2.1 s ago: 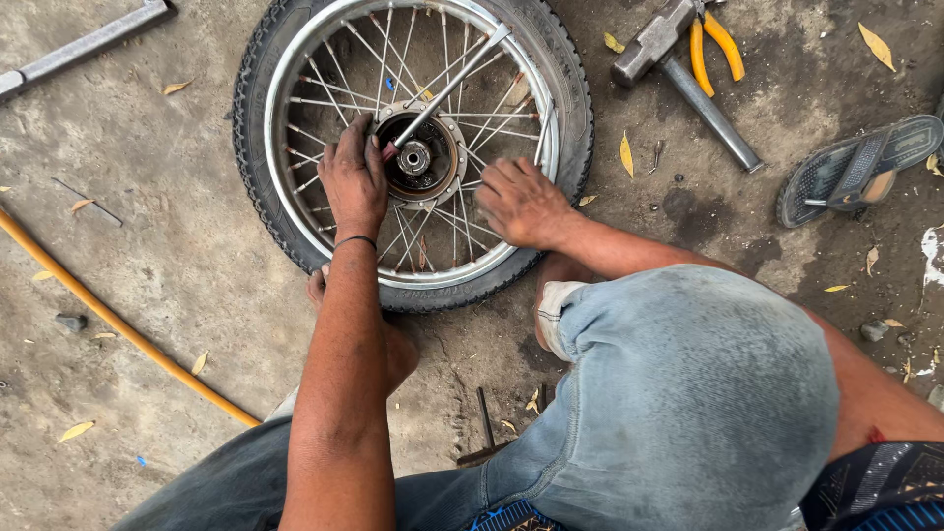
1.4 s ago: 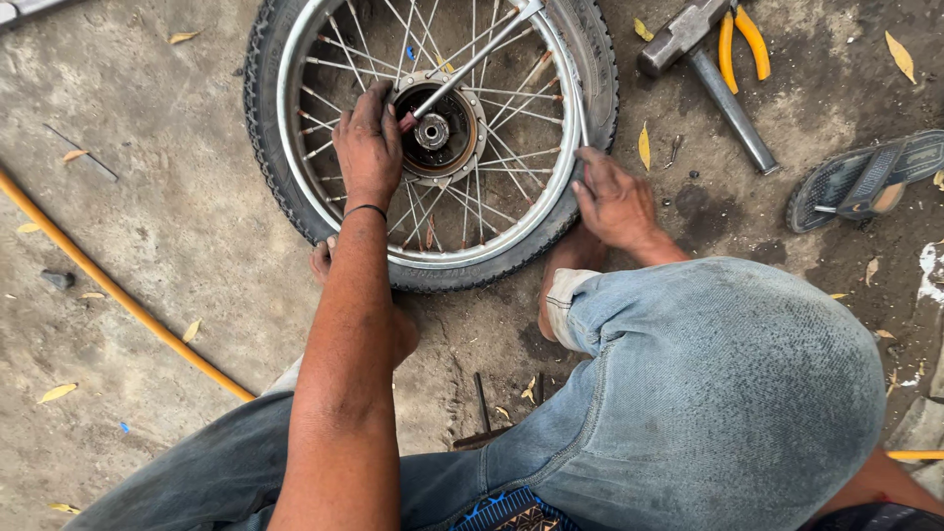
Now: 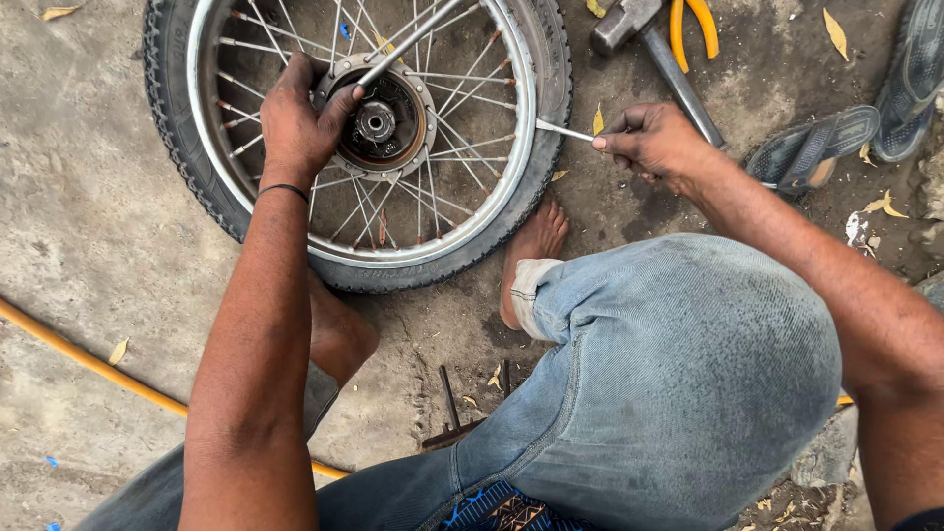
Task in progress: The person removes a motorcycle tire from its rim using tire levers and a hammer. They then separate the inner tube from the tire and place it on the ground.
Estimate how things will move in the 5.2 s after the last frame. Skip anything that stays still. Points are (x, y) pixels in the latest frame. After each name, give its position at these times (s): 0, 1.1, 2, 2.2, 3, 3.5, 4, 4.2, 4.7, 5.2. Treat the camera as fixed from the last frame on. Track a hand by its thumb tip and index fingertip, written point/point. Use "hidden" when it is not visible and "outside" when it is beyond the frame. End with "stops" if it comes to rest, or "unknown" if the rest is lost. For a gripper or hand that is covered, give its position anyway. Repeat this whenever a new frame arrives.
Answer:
red-handled tire lever: (401, 49) (393, 37) (348, 11) (351, 18) (319, 8) (337, 8) (363, 11) (318, 0) (350, 34) (338, 14)
red-handled tire lever: (590, 137) (510, 137) (513, 104) (525, 100) (586, 98) (587, 62) (608, 93) (580, 69) (584, 120) (591, 102)
left hand: (365, 93)/(326, 82) (350, 90)/(306, 73) (336, 100)/(297, 88) (341, 102)/(300, 90) (316, 97)/(272, 98) (334, 90)/(292, 87) (351, 95)/(310, 89) (328, 100)/(293, 101) (342, 115)/(306, 119) (330, 105)/(294, 109)
right hand: (607, 143)/(611, 141) (463, 142)/(462, 141) (513, 167)/(509, 154) (539, 157)/(520, 140) (589, 104)/(588, 98) (573, 83)/(575, 81) (565, 82)/(577, 79) (593, 80)/(602, 82) (610, 113)/(607, 111) (658, 44)/(630, 77)

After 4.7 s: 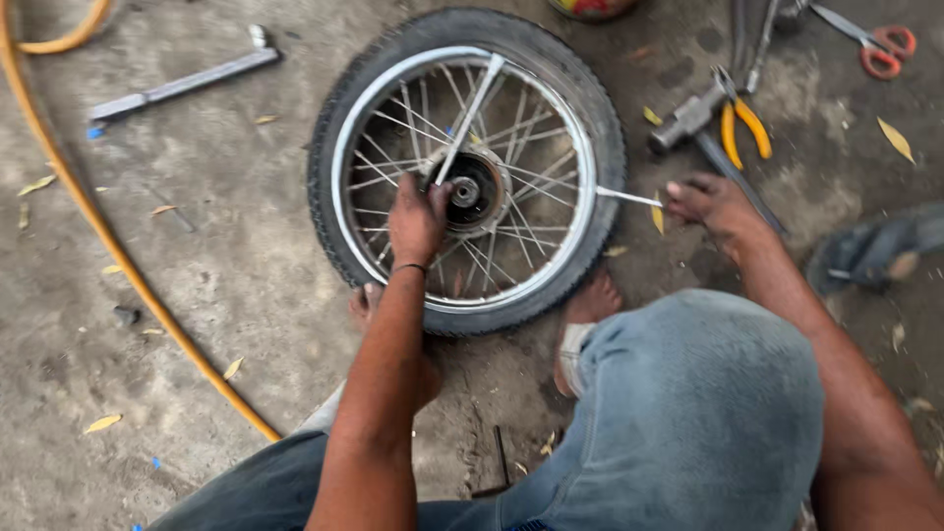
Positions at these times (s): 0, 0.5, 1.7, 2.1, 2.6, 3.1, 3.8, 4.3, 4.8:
red-handled tire lever: (463, 130) (466, 113) (464, 117) (437, 117) (424, 133) (427, 144) (424, 159) stops
red-handled tire lever: (652, 202) (657, 182) (555, 210) (562, 190) (629, 220) (648, 201) (655, 192) (637, 187) (585, 204)
left hand: (448, 187)/(421, 189) (440, 179)/(413, 181) (442, 179)/(414, 178) (437, 178)/(409, 187) (434, 182)/(412, 193) (434, 185)/(411, 191) (605, 207)/(624, 165) (672, 202)/(672, 195) (580, 234)/(570, 213)
right hand: (677, 196)/(674, 195) (717, 137)/(693, 163) (497, 257)/(507, 237) (517, 225)/(527, 227) (626, 265)/(624, 271) (715, 142)/(695, 181) (747, 123)/(710, 148) (732, 115)/(699, 135) (518, 261)/(524, 215)

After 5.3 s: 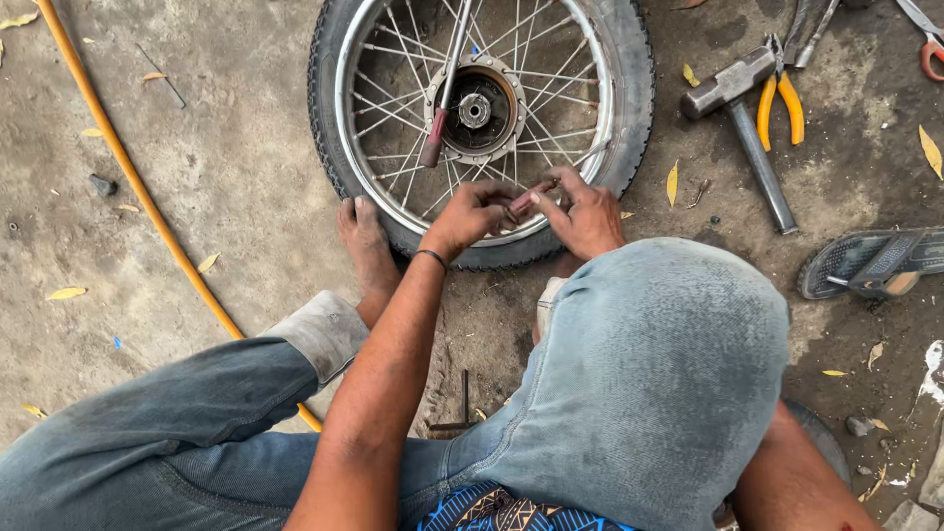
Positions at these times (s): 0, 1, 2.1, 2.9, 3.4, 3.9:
red-handled tire lever: (450, 77) (561, 142) (751, 212) stops
red-handled tire lever: (558, 178) (612, 186) (607, 253) (620, 217) (576, 152) (607, 194)
left hand: (501, 208)/(511, 184) (495, 218)/(497, 209) (544, 258)/(566, 214) (560, 261)/(565, 204) (530, 213)/(531, 199) (549, 237)/(567, 208)
right hand: (533, 200)/(548, 182) (600, 209)/(595, 203) (618, 269)/(605, 238) (637, 212)/(628, 204) (554, 162)/(548, 159) (604, 242)/(596, 196)

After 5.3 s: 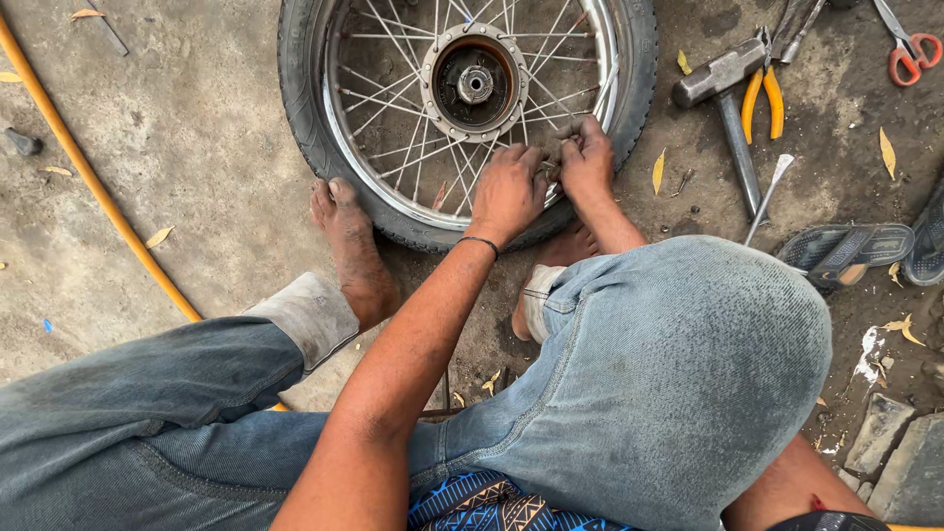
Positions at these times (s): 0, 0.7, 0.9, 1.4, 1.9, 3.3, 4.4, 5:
red-handled tire lever: (578, 130) (627, 191) (628, 186) (619, 199) (585, 99) (618, 179) (591, 123) (587, 122)
left hand: (540, 178)/(539, 155) (566, 201)/(580, 167) (573, 202)/(579, 170) (571, 204)/(578, 178) (538, 151)/(537, 135) (587, 201)/(591, 161) (540, 164)/(545, 149) (517, 182)/(521, 167)
right hand: (569, 128)/(564, 119) (640, 202)/(633, 195) (639, 197)/(632, 185) (618, 196)/(610, 180) (559, 120)/(566, 106) (645, 152)/(622, 173) (596, 126)/(597, 117) (544, 138)/(545, 137)

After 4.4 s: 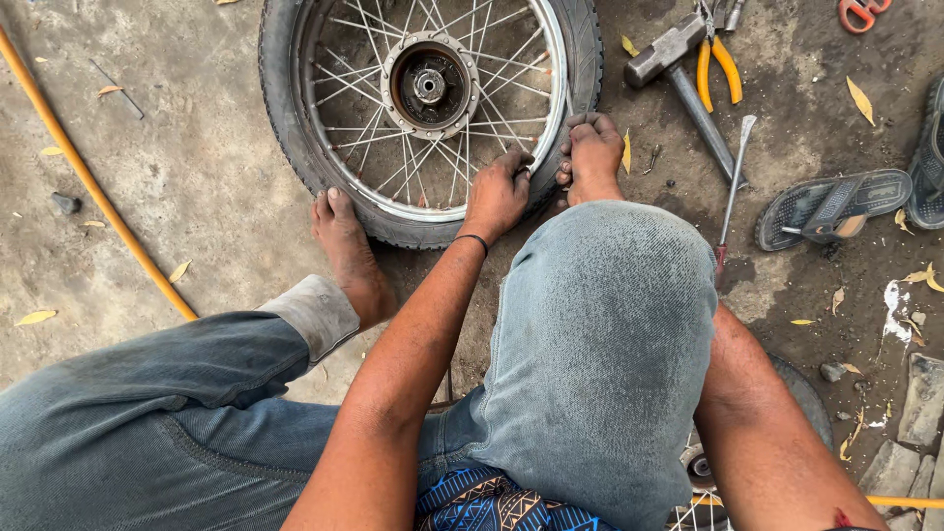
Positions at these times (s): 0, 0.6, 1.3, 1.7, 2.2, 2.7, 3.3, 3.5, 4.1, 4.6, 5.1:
spoked motorcycle wheel with tire: (429, 91) (429, 91) (429, 91) (429, 91) (430, 86) (448, 111) (448, 111) (456, 115) (462, 109) (451, 78) (454, 71)
red-handled tire lever: (569, 133) (563, 131) (588, 202) (590, 197) (572, 117) (552, 164) (584, 211) (596, 223) (614, 190) stops
left hand: (523, 173)/(527, 160) (505, 192)/(508, 179) (533, 209)/(549, 171) (537, 212)/(552, 166) (559, 195)/(567, 148) (527, 230)/(542, 191) (513, 218)/(515, 176) (505, 215)/(506, 174) (493, 210)/(495, 177) (480, 187)/(478, 174) (479, 121)/(479, 115)
right hand: (575, 135)/(574, 127) (526, 150)/(527, 149) (615, 222)/(601, 219) (606, 197)/(594, 208) (577, 104)/(566, 104) (546, 184)/(537, 172) (592, 233)/(597, 216) (599, 239)/(614, 213) (532, 224)/(509, 178) (514, 219)/(511, 172) (562, 152)/(585, 116)

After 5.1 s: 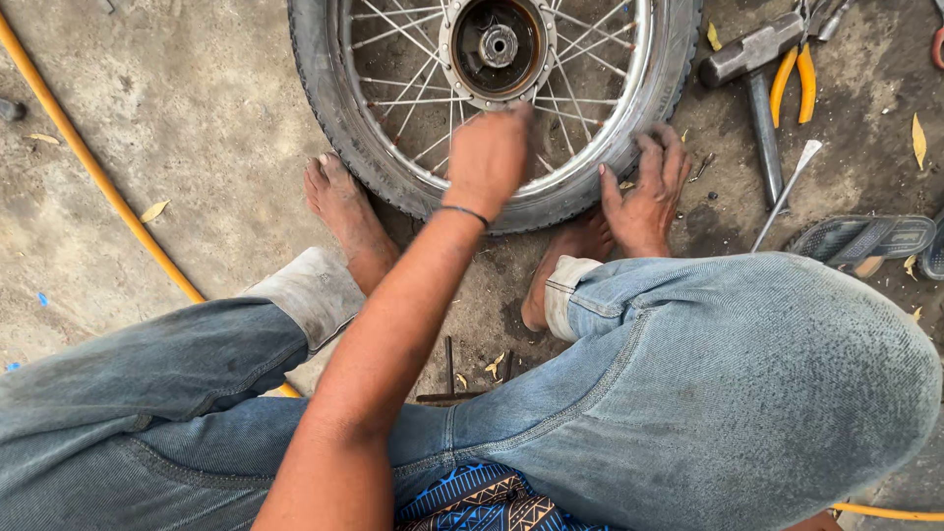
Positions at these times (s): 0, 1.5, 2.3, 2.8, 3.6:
spoked motorcycle wheel with tire: (496, 66) (822, 114) (787, 92) outside outside
left hand: (517, 127)/(517, 121) (829, 53)/outside outside outside outside
right hand: (604, 172)/(637, 137) outside unknown

